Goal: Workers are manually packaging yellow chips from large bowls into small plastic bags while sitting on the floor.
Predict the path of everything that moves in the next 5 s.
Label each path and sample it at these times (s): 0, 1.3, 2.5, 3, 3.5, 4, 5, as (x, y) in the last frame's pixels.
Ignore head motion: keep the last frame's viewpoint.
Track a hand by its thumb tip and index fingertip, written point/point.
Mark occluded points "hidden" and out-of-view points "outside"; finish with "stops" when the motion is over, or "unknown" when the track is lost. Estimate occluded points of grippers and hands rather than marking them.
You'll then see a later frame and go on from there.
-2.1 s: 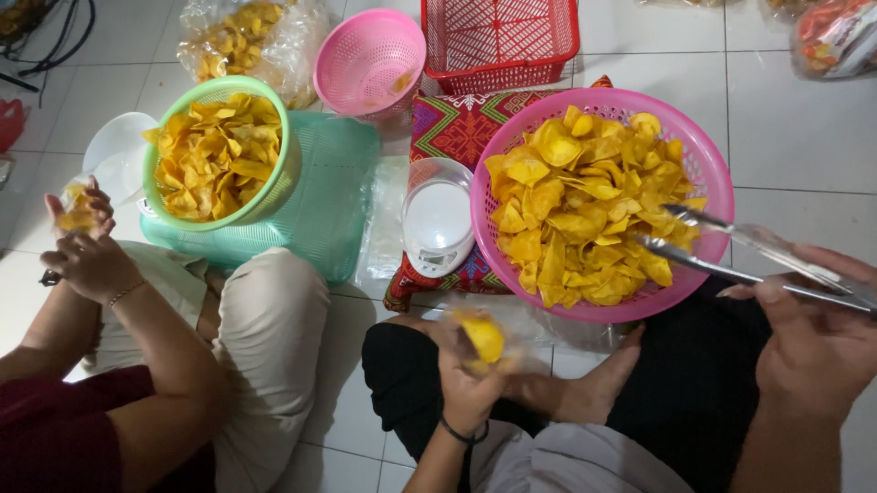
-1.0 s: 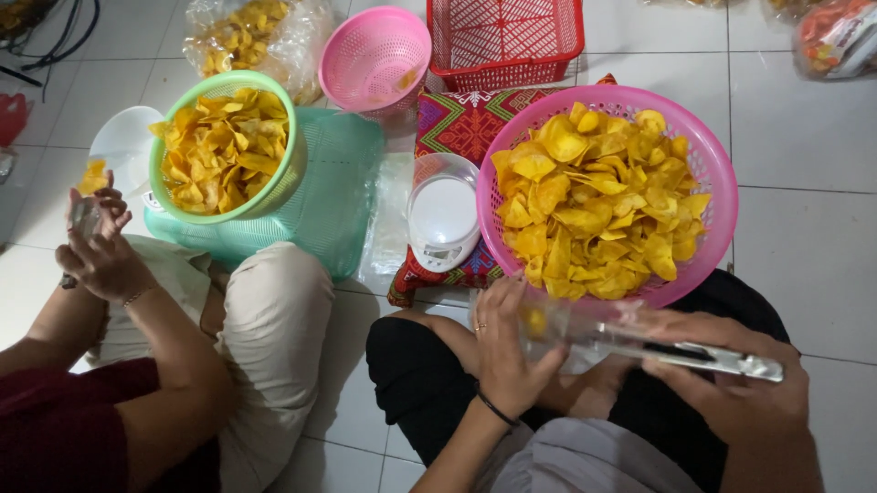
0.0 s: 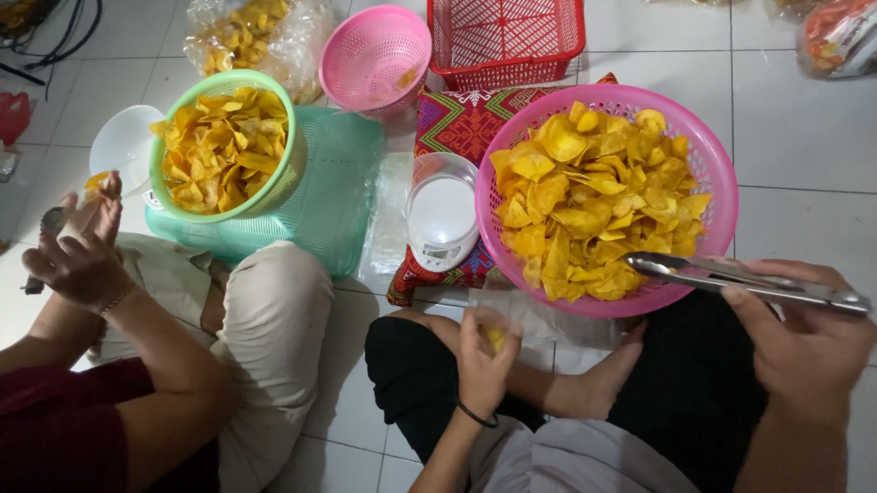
metal tongs: (747, 281) (697, 253) (749, 264) (707, 270) (764, 295) (729, 299) (752, 289)
small clear plastic bag of chips: (500, 331) (511, 327) (511, 328) (512, 327) (517, 328) (530, 331) (455, 320)
yellow chip: hidden hidden hidden (656, 257) (654, 305) (553, 315) hidden
left hand: (515, 338)/(501, 316) (522, 339)/(495, 304) (522, 340)/(494, 306) (522, 338)/(493, 307) (524, 338)/(495, 304) (533, 341)/(506, 302) (458, 313)/(453, 287)
right hand: (730, 295)/(760, 270) (689, 273)/(721, 240) (739, 267)/(763, 250) (684, 288)/(715, 256) (845, 306)/(822, 265) (742, 312)/(747, 273) (813, 315)/(815, 269)

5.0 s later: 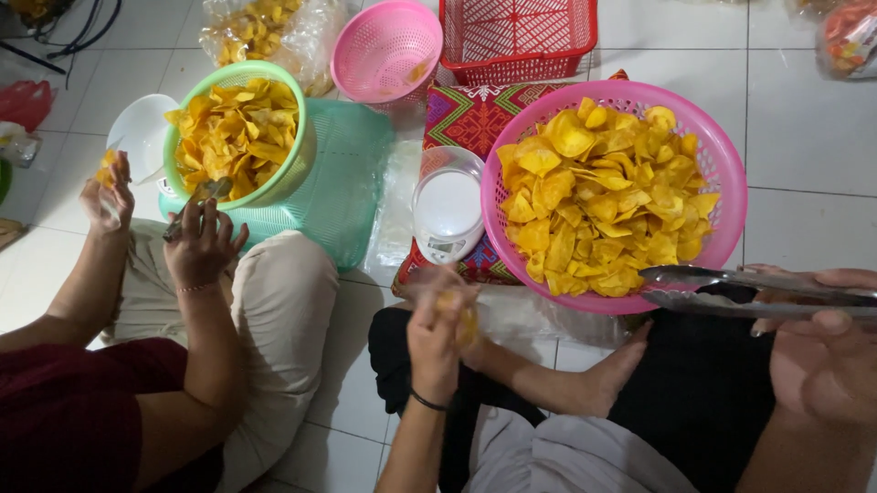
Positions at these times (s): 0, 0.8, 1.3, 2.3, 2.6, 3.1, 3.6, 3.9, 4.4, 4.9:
metal tongs: (761, 293) (767, 289) (771, 287) (743, 274) (652, 271) (638, 277) (686, 278) (596, 353) (653, 319) (612, 342)
small clear plastic bag of chips: (459, 315) (452, 313) (427, 201) (451, 217) (449, 221) (449, 217) (449, 220) stops
left hand: (461, 309)/(458, 283) (417, 280)/(429, 279) (422, 205)/(416, 194) (490, 317)/(451, 241) (469, 299)/(441, 259) (470, 286)/(433, 260) (464, 287)/(437, 259) (464, 286)/(438, 260) (468, 286)/(457, 269) (472, 285)/(478, 283)
right hand: (822, 320)/(826, 274) (831, 315)/(834, 272) (838, 311)/(842, 269) (730, 287)/(766, 263) (646, 286)/(667, 261) (630, 306)/(654, 250) (670, 297)/(687, 266) (585, 373)/(590, 331) (635, 339)/(649, 306) (603, 365)/(609, 330)

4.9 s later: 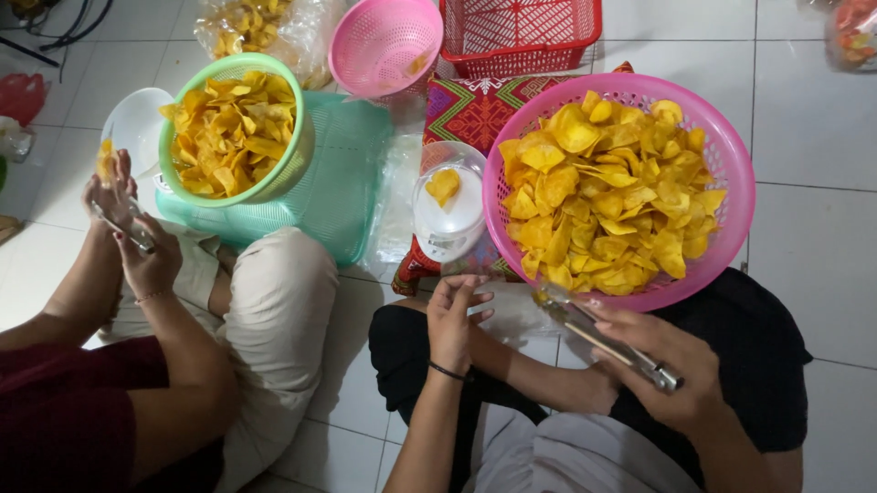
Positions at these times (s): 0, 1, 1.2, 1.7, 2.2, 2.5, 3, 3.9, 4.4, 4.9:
metal tongs: (610, 340) (636, 331) (648, 329) (564, 334) (520, 315) (508, 296) (530, 317) (690, 266) (689, 261) (716, 250)
yellow chip: hidden hidden hidden (492, 288) (475, 262) (462, 236) (457, 214) hidden hidden hidden
right hand: (601, 362)/(607, 327) (624, 347)/(636, 320) (631, 348)/(645, 322) (564, 359)/(561, 331) (517, 322)/(508, 309) (496, 303)/(489, 289) (524, 324)/(518, 308) (673, 285)/(699, 239) (666, 286)/(704, 230) (679, 280)/(740, 225)

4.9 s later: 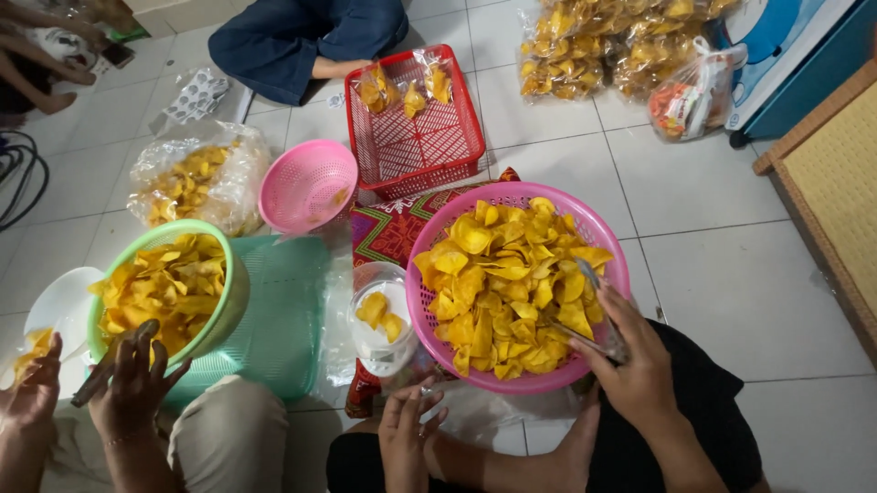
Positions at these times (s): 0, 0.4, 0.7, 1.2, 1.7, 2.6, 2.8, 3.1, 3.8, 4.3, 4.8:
metal tongs: (592, 316) (594, 340) (585, 332) (588, 334) (572, 336) (602, 311) (613, 314) (589, 313) (638, 313) (592, 299) (642, 273)
right hand: (576, 346)/(600, 293) (567, 355)/(583, 308) (568, 349)/(597, 294) (567, 353)/(582, 302) (556, 365)/(569, 313) (584, 339)/(607, 288) (592, 334)/(614, 293) (573, 336)/(593, 293) (616, 329)/(636, 296) (579, 321)/(592, 283) (621, 299)/(650, 245)

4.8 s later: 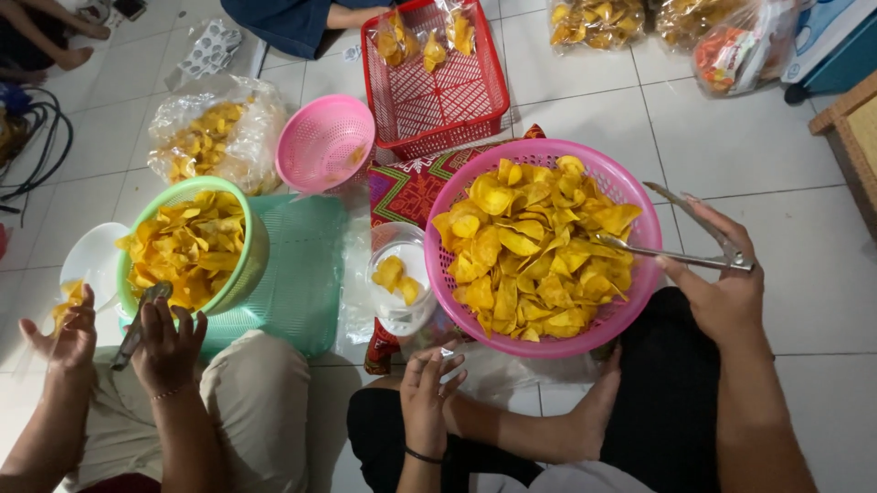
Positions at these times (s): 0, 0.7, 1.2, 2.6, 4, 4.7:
metal tongs: (682, 240) (700, 275) (676, 306) (621, 341) (535, 391) (465, 365)
yellow chip: hidden hidden hidden (557, 322) (452, 358) (411, 333)
right hand: (656, 267)/(694, 209) (668, 289)/(674, 261) (649, 325)/(657, 287) (616, 366)/(612, 319) (533, 412)/(515, 384) (461, 373)/(443, 362)

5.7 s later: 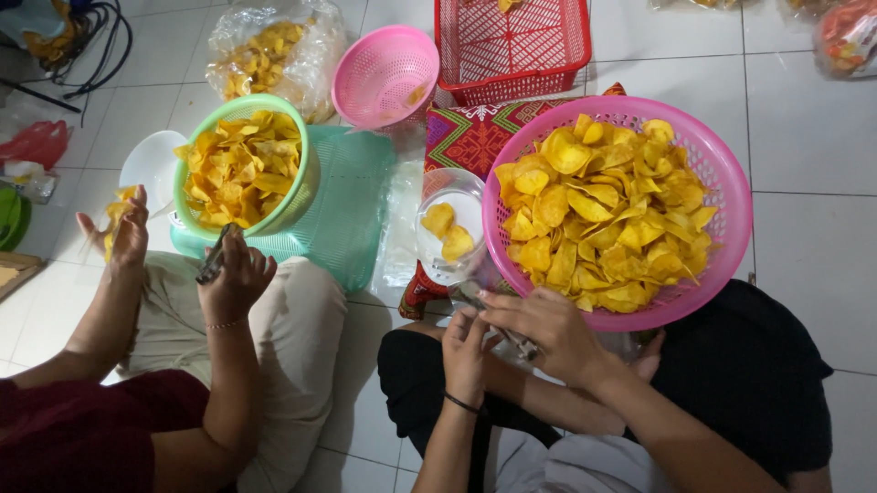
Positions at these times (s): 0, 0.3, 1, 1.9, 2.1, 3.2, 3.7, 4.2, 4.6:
metal tongs: (500, 323) (614, 325) (689, 253) (800, 255) (804, 250) (728, 270) (670, 282) (581, 299) (569, 286)
yellow chip: hidden hidden hidden hidden hidden (599, 252) (554, 283) (493, 319) (485, 301)
left hand: (485, 312)/(487, 315) (478, 314)/(485, 315) (476, 315)/(483, 312) (477, 315)/(482, 318) (478, 316)/(484, 312) (479, 316)/(487, 314) (471, 316)/(483, 313) stops
right hand: (492, 335)/(480, 317) (591, 341)/(596, 307) (668, 275)/(698, 230) (772, 264)/(811, 241) (773, 264)/(816, 237) (719, 277)/(729, 254) (673, 290)/(676, 270) (586, 306)/(583, 290) (566, 292)/(567, 276)

